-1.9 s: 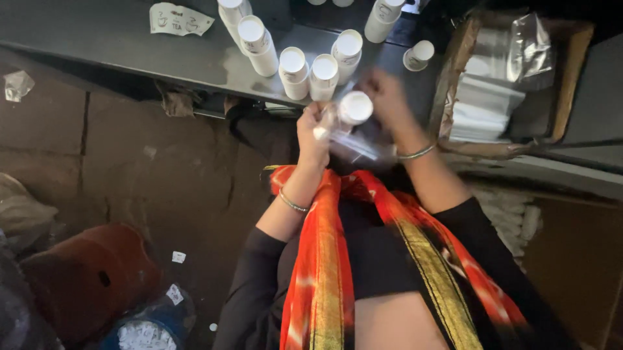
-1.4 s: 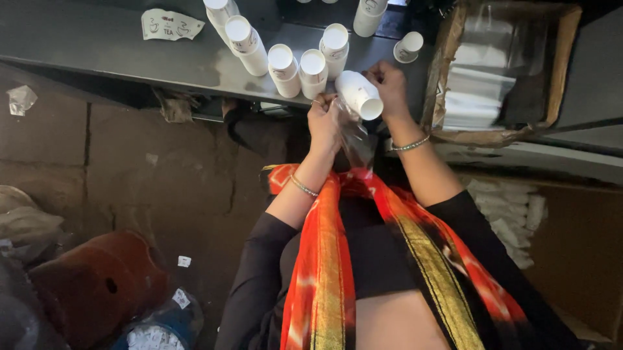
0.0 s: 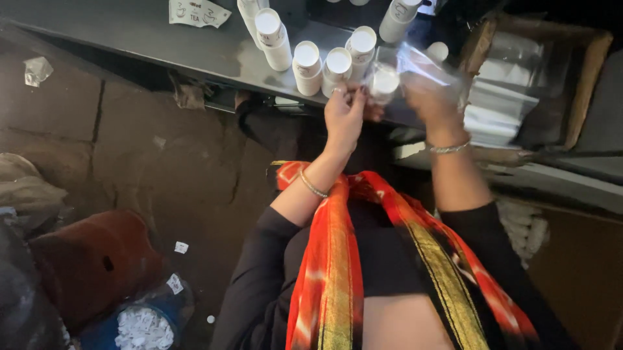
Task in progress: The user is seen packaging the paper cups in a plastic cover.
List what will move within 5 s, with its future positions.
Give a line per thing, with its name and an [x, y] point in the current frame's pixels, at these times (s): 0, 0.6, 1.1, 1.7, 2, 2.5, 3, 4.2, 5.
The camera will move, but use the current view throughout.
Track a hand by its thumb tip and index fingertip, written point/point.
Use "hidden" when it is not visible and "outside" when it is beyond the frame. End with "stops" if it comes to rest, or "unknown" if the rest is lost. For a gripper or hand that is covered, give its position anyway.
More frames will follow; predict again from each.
stack of white paper cups: [383, 86] [371, 162] [375, 190] hidden hidden hidden hidden hidden hidden
clear plastic cover: [414, 70] [369, 154] [376, 186] hidden hidden hidden hidden hidden hidden
clear plastic cover: hidden hidden hidden hidden hidden [423, 126] [416, 142] [444, 186] [410, 153]
left hand: [364, 89]/[364, 88] [369, 101]/[371, 95] [396, 166]/[394, 157] [387, 137]/[387, 140] [377, 130]/[378, 130] [392, 136]/[393, 131] [402, 145]/[403, 140] [385, 163]/[403, 148] [414, 173]/[406, 171]
right hand: [397, 72]/[393, 65] [382, 125]/[377, 121] [398, 182]/[405, 167] [539, 66]/[560, 67] [516, 78]/[524, 85] [449, 119]/[451, 119] [436, 126]/[441, 124] [415, 114]/[416, 101] [392, 121]/[397, 123]

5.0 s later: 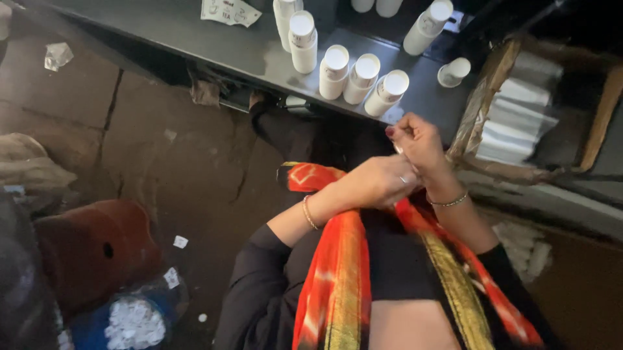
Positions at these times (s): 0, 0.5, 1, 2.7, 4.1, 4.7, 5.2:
stack of white paper cups: [386, 93] [384, 112] [385, 186] [362, 12] hidden hidden hidden
clear plastic cover: [409, 160] [419, 103] [381, 177] [361, 14] hidden hidden hidden
stack of white paper cups: [388, 7] [388, 7] [388, 7] hidden [388, 101] stops
left hand: [411, 179]/[403, 176] [359, 121]/[363, 117] [376, 113]/[380, 107] [378, 138]/[378, 140] [346, 128]/[344, 126] [350, 131]/[349, 127] [355, 134]/[352, 132]
right hand: [394, 128]/[399, 131] [394, 104]/[393, 96] [382, 148]/[381, 143] [415, 10]/outside [374, 121]/[389, 94] [386, 93]/[390, 77] [415, 54]/[422, 44]

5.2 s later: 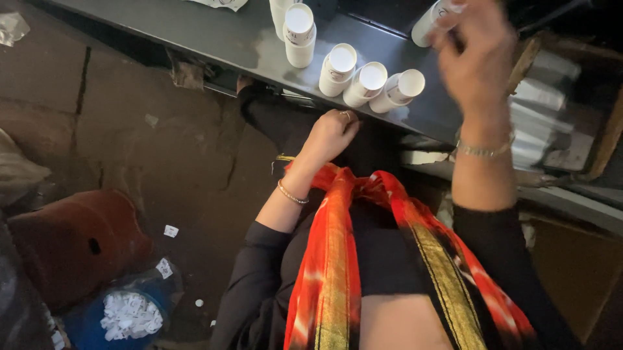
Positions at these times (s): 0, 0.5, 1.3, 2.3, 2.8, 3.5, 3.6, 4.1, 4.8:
stack of white paper cups: [431, 24] [431, 24] [431, 24] [431, 24] [431, 24] [423, 52] [423, 79] [400, 114] [389, 120]
stack of white paper cups: hidden hidden hidden outside outside [456, 22] [458, 54] [437, 99] [429, 112]
left hand: [359, 126]/[356, 123] [363, 114]/[362, 111] [366, 117]/[366, 112] [362, 130]/[363, 127] [362, 129]/[365, 126] [372, 120]/[371, 118] [370, 121]/[372, 118] [383, 125]/[383, 125] [407, 131]/[405, 147]
right hand: [430, 42]/[439, 31] [469, 18]/[480, 8] [407, 99]/[412, 93] outside outside [435, 58]/[447, 28] [433, 90]/[443, 60] [422, 130]/[426, 99] [419, 126]/[434, 89]

